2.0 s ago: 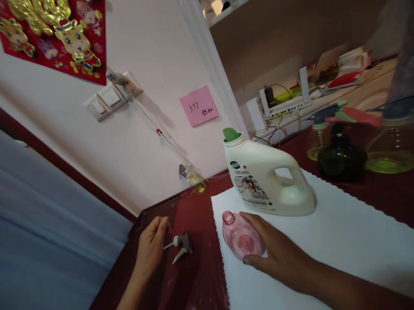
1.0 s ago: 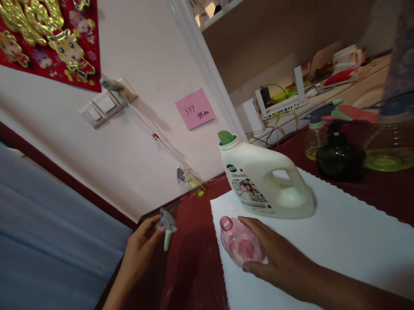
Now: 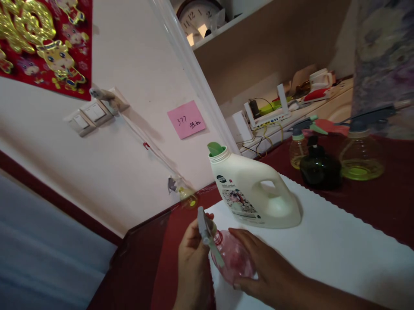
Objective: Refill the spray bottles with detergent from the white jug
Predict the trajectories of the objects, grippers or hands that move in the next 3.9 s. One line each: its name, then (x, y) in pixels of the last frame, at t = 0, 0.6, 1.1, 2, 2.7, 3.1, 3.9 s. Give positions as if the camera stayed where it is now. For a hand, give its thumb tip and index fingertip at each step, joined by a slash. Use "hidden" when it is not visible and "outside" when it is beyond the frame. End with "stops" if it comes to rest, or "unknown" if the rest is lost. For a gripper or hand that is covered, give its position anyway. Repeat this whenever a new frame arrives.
pink translucent spray bottle: (232, 257) (234, 258) (232, 266) (227, 269) (224, 270) (225, 269) (220, 274)
grey spray head with mint green trigger: (207, 232) (212, 239) (219, 236) (210, 248) (212, 249) (213, 247) (211, 237)
left hand: (212, 230)/(207, 216) (216, 240)/(209, 226) (219, 239)/(215, 225) (229, 248)/(217, 227) (230, 250)/(216, 235) (225, 249)/(219, 237) (227, 253)/(216, 236)
right hand: (242, 282)/(229, 230) (243, 284)/(229, 229) (244, 263)/(230, 218) (221, 240)/(193, 236) (221, 239)/(198, 236) (223, 233)/(201, 235) (214, 233)/(219, 236)

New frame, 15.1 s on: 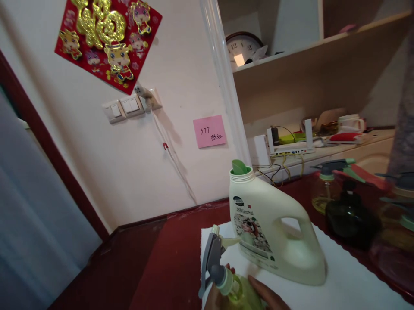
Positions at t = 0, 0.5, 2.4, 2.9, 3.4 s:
grey spray head with pale yellow trigger: hidden (216, 252) (178, 234) (188, 240) (189, 240)

